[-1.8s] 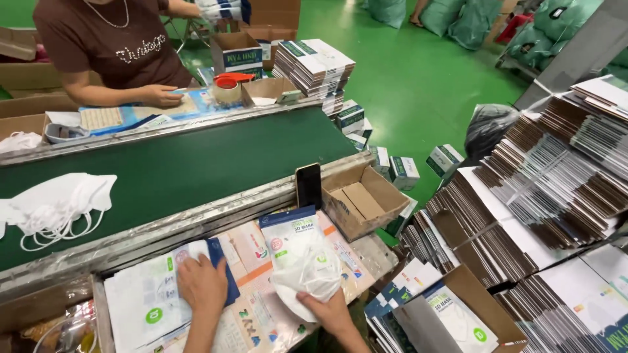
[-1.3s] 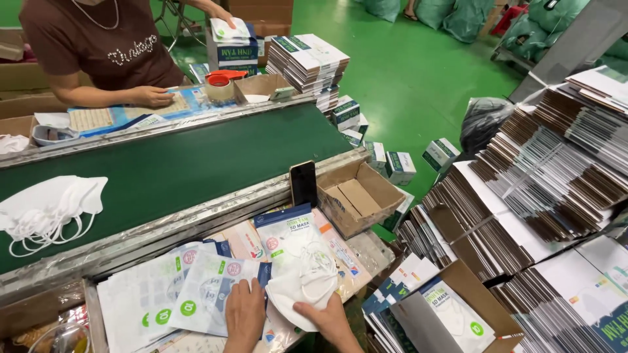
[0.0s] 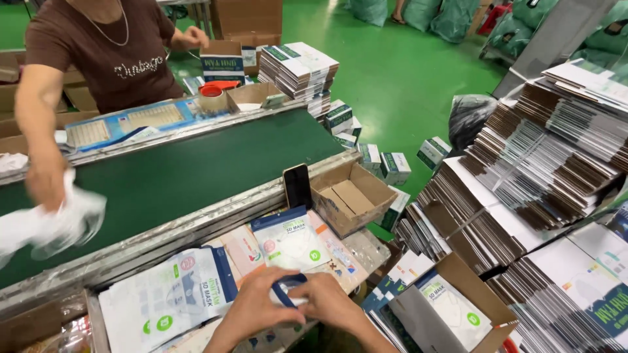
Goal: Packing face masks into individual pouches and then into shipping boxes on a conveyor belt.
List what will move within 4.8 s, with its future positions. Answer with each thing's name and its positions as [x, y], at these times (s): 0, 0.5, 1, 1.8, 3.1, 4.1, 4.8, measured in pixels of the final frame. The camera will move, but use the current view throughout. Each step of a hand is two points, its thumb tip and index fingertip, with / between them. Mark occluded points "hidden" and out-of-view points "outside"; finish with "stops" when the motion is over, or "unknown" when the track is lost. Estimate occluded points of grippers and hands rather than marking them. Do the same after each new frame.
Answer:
white and blue mask pouch: [287, 296] [288, 302] [275, 290] [284, 246] [297, 242] stops
stack of white face masks: hidden hidden outside outside [42, 209] [353, 302] [244, 308]
left hand: [300, 315]/[292, 270] [294, 301]/[292, 291] [249, 276]/[251, 275] [287, 290]/[259, 262] [71, 228]/[49, 214] [224, 301]/[229, 282] [254, 336]/[254, 319]
right hand: [304, 314]/[298, 302] [307, 305]/[304, 281] [298, 303]/[319, 249] [298, 259]/[306, 228] [270, 311]/[264, 308] [321, 269]/[316, 250] [272, 311]/[284, 273]

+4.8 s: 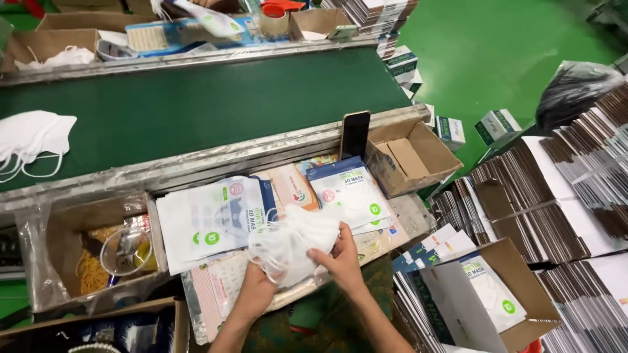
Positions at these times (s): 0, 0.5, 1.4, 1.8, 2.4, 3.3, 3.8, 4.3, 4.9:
stack of white face masks: [294, 245] [286, 248] [301, 276] [305, 271] [347, 224] [336, 220] [350, 215] [358, 212] [307, 238]
white and blue mask pouch: [218, 218] [218, 218] [218, 218] [218, 218] [226, 214] [254, 211] [263, 213] stops
single white face mask: hidden hidden hidden hidden hidden [100, 114] [109, 97] outside [298, 198]
left hand: [290, 269]/[291, 253] [276, 271]/[270, 251] [297, 280]/[279, 242] [311, 280]/[314, 253] [284, 207]/[271, 202] [281, 207]/[279, 200] [170, 99]/[163, 91] [86, 26]/[101, 37] [278, 197]/[282, 202]
right hand: [311, 251]/[327, 218] [352, 233]/[371, 165] [311, 257]/[308, 232] [307, 264]/[305, 229] [337, 235]/[348, 212] [324, 226]/[335, 208] unknown

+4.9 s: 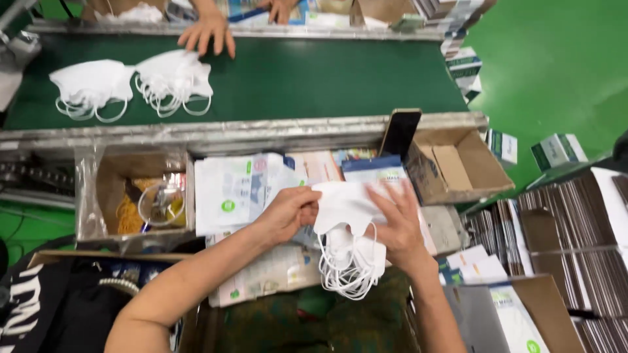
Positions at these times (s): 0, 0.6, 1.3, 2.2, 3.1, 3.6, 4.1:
stack of white face masks: [353, 253] [354, 268] [396, 242] [372, 205] hidden hidden hidden
white and blue mask pouch: [289, 201] [289, 201] [304, 209] [296, 249] [335, 284] [350, 255] [373, 194]
left hand: [316, 193]/[320, 198] [348, 280]/[363, 234] [331, 220]/[327, 219] [352, 245]/[336, 202] [338, 282]/[336, 271] [353, 251]/[349, 245] [356, 160]/[345, 119]
right hand: [360, 231]/[359, 221] [351, 264]/[368, 243] [380, 255]/[395, 231] [378, 244]/[375, 235] [353, 285]/[355, 276] [361, 251]/[368, 248] [377, 208]/[414, 178]

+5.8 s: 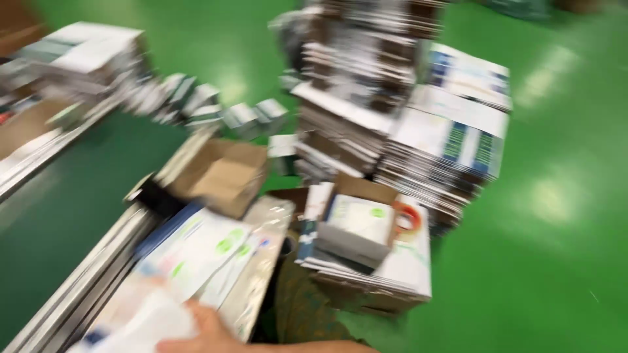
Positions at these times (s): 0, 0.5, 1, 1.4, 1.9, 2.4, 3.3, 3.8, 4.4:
stack of white face masks: [152, 326] outside outside [230, 284] [209, 315] [190, 347] hidden hidden hidden
white and blue mask pouch: outside outside outside outside outside outside [226, 348] [221, 305] [245, 230]
right hand: [173, 341]/[171, 307] outside outside/[173, 351] [222, 319]/[218, 297] [202, 348]/[198, 321] [218, 346]/[204, 342] [243, 326]/[231, 326] [226, 275]/[228, 258] [261, 242]/[256, 232]

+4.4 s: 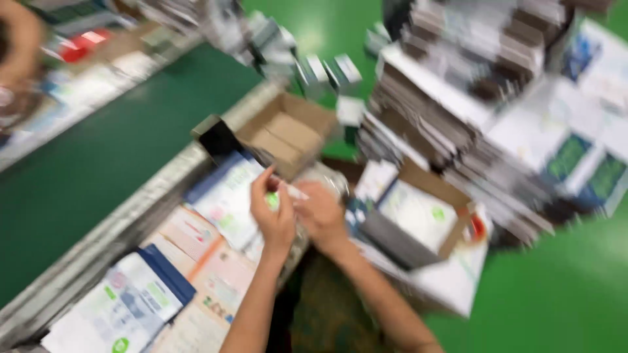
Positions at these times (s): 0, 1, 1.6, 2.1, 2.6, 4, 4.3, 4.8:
white and green cardboard box: [417, 214] [413, 221] [406, 227] [408, 221] [401, 235] [405, 233] [409, 241] [405, 235]
orange tape dispenser: [476, 227] [476, 227] [476, 227] [464, 216] [443, 226] [435, 233] [429, 231] [427, 227]
left hand: [285, 187]/[273, 171] [411, 237]/[404, 179] [405, 211]/[388, 186] [402, 202]/[393, 175] [404, 207]/[399, 182] [392, 178]/[379, 174] [391, 199]/[374, 197] [378, 202]/[380, 197]
right hand: [303, 211]/[299, 200] [425, 210]/[427, 216] [433, 247]/[442, 226] [453, 241]/[466, 233] [474, 251]/[464, 236] [452, 241]/[446, 234] [445, 234]/[440, 233] [440, 230]/[437, 231]

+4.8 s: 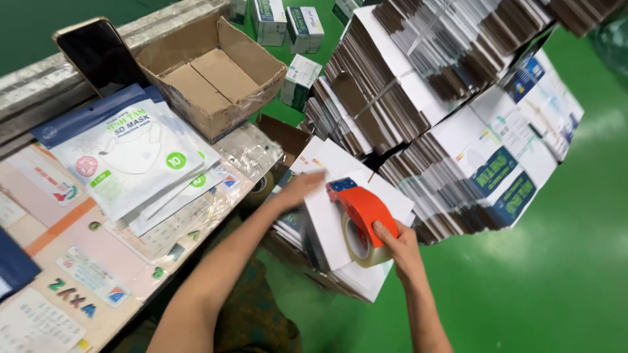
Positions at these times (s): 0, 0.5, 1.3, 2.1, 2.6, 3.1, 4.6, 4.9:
white and green cardboard box: [339, 221] [342, 219] [335, 193] hidden hidden outside stops
orange tape dispenser: [365, 221] [387, 347] [378, 297] [409, 337] [392, 239] [404, 247] stops
white and green cardboard box: [368, 275] [368, 275] [368, 275] [345, 218] [390, 182] [394, 214] [386, 204] [375, 198]
left hand: [319, 181]/[322, 176] [326, 194]/[328, 180] [333, 240]/[356, 206] [305, 241]/[337, 225] [374, 174]/[368, 167] [398, 198]/[381, 170] [344, 210]/[360, 141] [350, 219]/[352, 173]
right hand: [377, 226]/[373, 225] outside/[396, 348] [375, 311]/[383, 301] [399, 348]/[412, 345] [369, 252]/[393, 244] [378, 215]/[414, 189] [427, 185]/[431, 178] [426, 176]/[426, 169]

